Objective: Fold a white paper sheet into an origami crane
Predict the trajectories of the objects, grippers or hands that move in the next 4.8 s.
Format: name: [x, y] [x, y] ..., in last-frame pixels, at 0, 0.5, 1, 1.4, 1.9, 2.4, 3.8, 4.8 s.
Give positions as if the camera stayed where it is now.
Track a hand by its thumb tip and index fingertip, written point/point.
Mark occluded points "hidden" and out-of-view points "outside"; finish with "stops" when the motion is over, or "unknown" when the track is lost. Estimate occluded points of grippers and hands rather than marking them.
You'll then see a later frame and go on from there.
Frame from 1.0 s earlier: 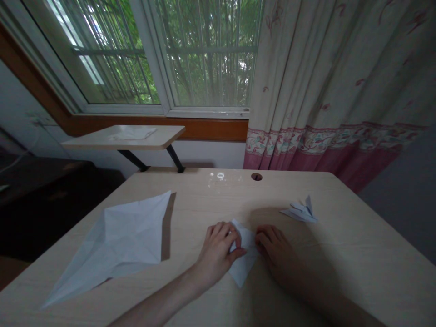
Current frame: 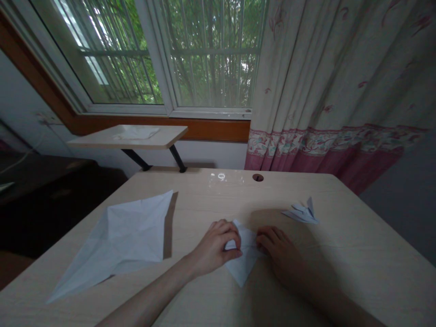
partly folded white origami paper: [243, 251] [246, 252] [245, 243] [245, 241] [246, 239] [250, 240] [249, 241] [252, 245]
left hand: [242, 255]/[239, 250] [244, 258]/[247, 253] [236, 246]/[246, 248] [235, 245]/[246, 249] [233, 249]/[243, 250] [245, 254]/[242, 235] [233, 241]/[247, 240] [239, 252]/[249, 252]
right hand: [273, 251]/[257, 249] [270, 244]/[256, 240] [267, 250]/[250, 238] [263, 249]/[250, 236] [265, 246]/[252, 238] [268, 244]/[256, 241] [269, 252]/[255, 255] [260, 259]/[254, 265]

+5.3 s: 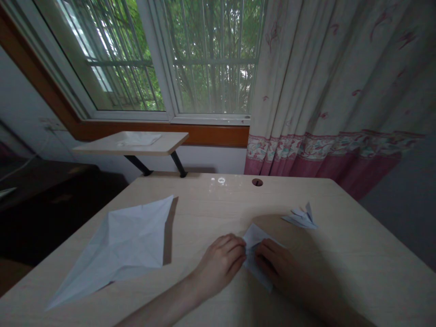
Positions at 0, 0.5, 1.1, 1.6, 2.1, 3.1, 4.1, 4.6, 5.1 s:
left hand: [245, 257]/[247, 259] [245, 255]/[249, 249] [245, 258]/[247, 251] [246, 257]/[246, 248] [243, 262]/[247, 252] [240, 262]/[248, 250] [239, 252]/[242, 252] [242, 254]/[241, 244] [238, 254]/[242, 252]
right hand: [259, 258]/[257, 264] [262, 254]/[257, 255] [261, 252]/[256, 253] [263, 248]/[258, 249] [273, 253]/[257, 248] [264, 263]/[247, 254] [259, 296]/[248, 249] [274, 275]/[248, 250] [278, 262]/[266, 250]

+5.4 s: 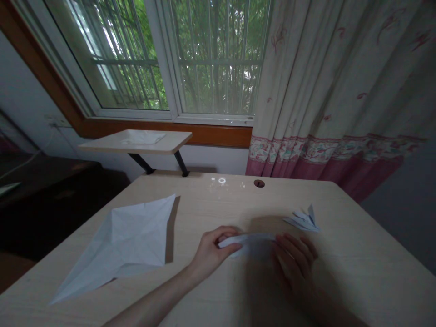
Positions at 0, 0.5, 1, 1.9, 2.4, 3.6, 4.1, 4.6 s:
partly folded white origami paper: [253, 244] [251, 244] [251, 241] [251, 245] [247, 250] [245, 246] stops
left hand: [242, 245]/[239, 237] [240, 242]/[242, 235] [238, 243]/[242, 233] [237, 243]/[244, 238] [236, 243]/[242, 229] [230, 240]/[240, 231] [246, 275]/[241, 229] [246, 280]/[244, 233]
right hand: [281, 258]/[271, 250] [272, 251]/[254, 241] [267, 252]/[251, 238] [265, 250]/[253, 241] [265, 257]/[250, 251] [255, 281]/[247, 250] [257, 275]/[248, 249] [256, 284]/[249, 248]

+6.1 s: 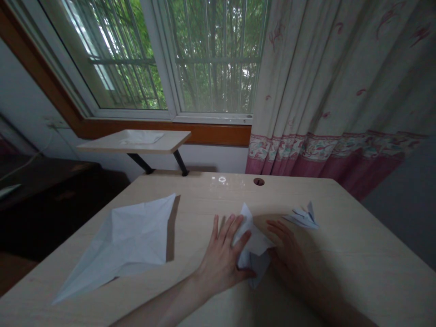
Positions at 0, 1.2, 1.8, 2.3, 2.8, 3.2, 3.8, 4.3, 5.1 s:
left hand: [252, 273]/[251, 231] [249, 272]/[247, 229] [249, 272]/[244, 220] [249, 272]/[244, 220] [250, 270]/[243, 222] [248, 265]/[240, 231] [235, 235]/[238, 236] [239, 239]/[242, 237] [236, 245]/[238, 234]
right hand: [274, 247]/[266, 229] [277, 242]/[268, 234] [271, 242]/[263, 238] [266, 244]/[254, 232] [265, 244]/[254, 231] [265, 246]/[253, 234] [264, 249]/[253, 235] [264, 248]/[253, 238] [268, 249]/[262, 235]

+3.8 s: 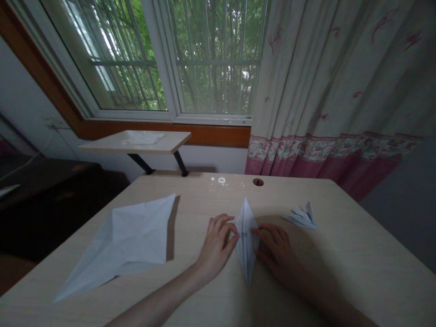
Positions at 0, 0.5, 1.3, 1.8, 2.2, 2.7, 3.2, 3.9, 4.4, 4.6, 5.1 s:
partly folded white origami paper: [246, 241] [247, 241] [247, 241] [247, 245] [248, 246] [248, 246] [247, 248] [247, 247] [247, 247] [247, 246] [250, 252]
left hand: [235, 234]/[238, 236] [238, 238]/[242, 237] [236, 245]/[238, 234] [237, 243]/[243, 237] [243, 245]/[248, 245] [245, 252]/[248, 245] [240, 241]/[244, 242] [245, 264]/[245, 243] [253, 288]/[246, 243] [252, 295]/[246, 243] [241, 250]/[246, 251]
right hand: [264, 248]/[253, 234] [263, 248]/[252, 238] [267, 248]/[261, 235] [269, 247]/[256, 240] [260, 252]/[249, 245] [260, 252]/[247, 245] [264, 248]/[253, 245] stops

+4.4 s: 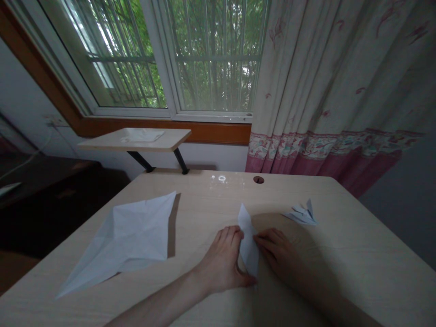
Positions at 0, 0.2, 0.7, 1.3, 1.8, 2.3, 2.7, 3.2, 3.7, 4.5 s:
left hand: [253, 284]/[247, 240] [253, 290]/[247, 240] [242, 247]/[247, 248] [241, 246]/[247, 247] [242, 245]/[246, 246] [241, 245]/[246, 246] [237, 250]/[246, 246] [233, 262]/[249, 241] [235, 259]/[251, 242] [239, 257]/[250, 244]
right hand: [264, 246]/[253, 243] [263, 245]/[253, 244] [265, 246]/[255, 242] [266, 245]/[265, 253] [264, 257]/[266, 268] [262, 282]/[266, 290] [260, 281]/[266, 294] [273, 255]/[258, 244] [269, 252]/[256, 243] [269, 252]/[256, 245]

